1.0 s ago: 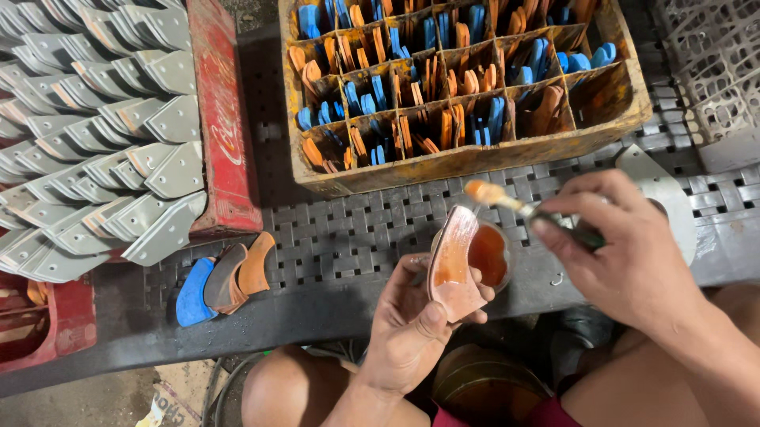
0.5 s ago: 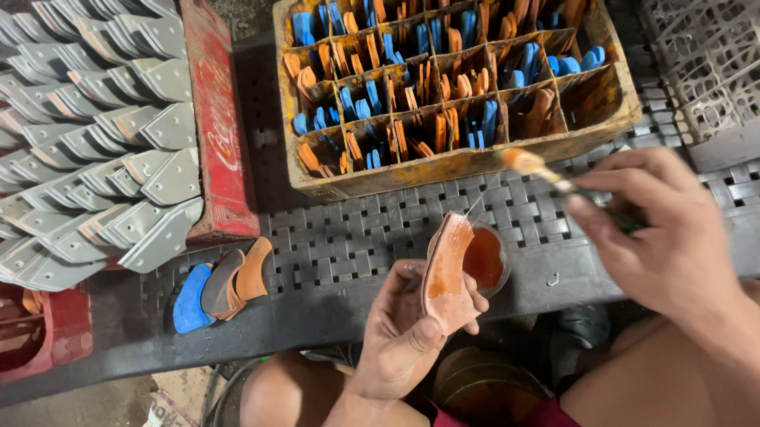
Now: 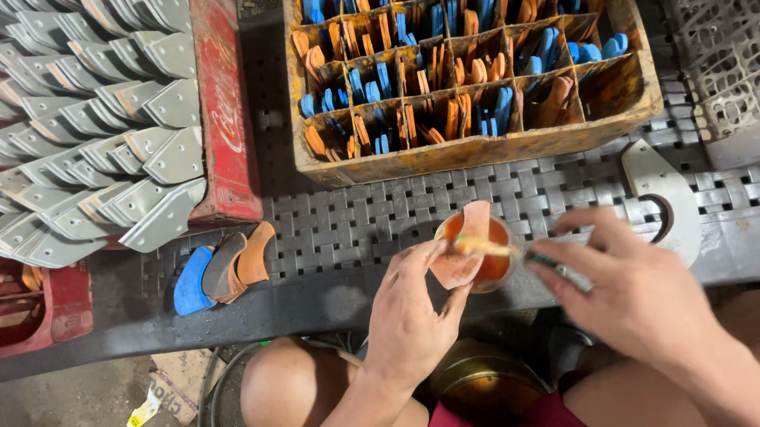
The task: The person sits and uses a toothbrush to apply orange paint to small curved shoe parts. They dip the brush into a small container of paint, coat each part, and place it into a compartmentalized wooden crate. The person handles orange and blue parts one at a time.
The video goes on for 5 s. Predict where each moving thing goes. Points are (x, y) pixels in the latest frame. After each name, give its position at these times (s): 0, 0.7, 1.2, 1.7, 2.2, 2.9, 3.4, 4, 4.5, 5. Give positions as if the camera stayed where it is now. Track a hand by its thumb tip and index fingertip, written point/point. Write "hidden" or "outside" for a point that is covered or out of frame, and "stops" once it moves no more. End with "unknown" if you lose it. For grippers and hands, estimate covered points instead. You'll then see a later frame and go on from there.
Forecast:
green-handled toothbrush: (525, 255) (568, 210) (557, 242) (528, 310) (549, 306) (527, 247) (546, 244) (553, 229) (547, 257) (535, 247)
curved orange shoe part: (465, 249) (470, 250) (474, 258) (479, 283) (466, 267) (452, 268) (477, 293) (471, 292) (467, 295) (462, 257)
left hand: (469, 285)/(437, 242) (467, 290)/(439, 246) (468, 294)/(447, 248) (446, 314)/(468, 252) (478, 310)/(486, 262) (451, 294)/(472, 270) (463, 327)/(503, 313) (467, 326)/(498, 308) (463, 327)/(496, 306) (464, 286)/(444, 262)
right hand: (541, 278)/(538, 252) (569, 236)/(574, 210) (574, 253)/(564, 225) (562, 295)/(533, 278) (506, 313)/(537, 295) (509, 320)/(534, 246) (548, 260)/(537, 248) (553, 260)/(555, 243) (549, 269)/(542, 254) (550, 264)/(557, 240)

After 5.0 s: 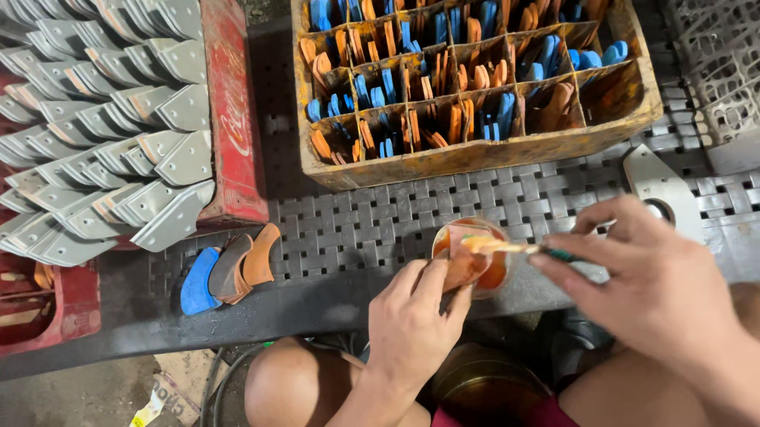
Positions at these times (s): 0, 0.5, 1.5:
green-handled toothbrush: (537, 249) (528, 267) (540, 254)
curved orange shoe part: (464, 259) (460, 254) (476, 268)
right hand: (551, 266)/(558, 242) (534, 277)/(545, 255) (550, 266)/(554, 240)

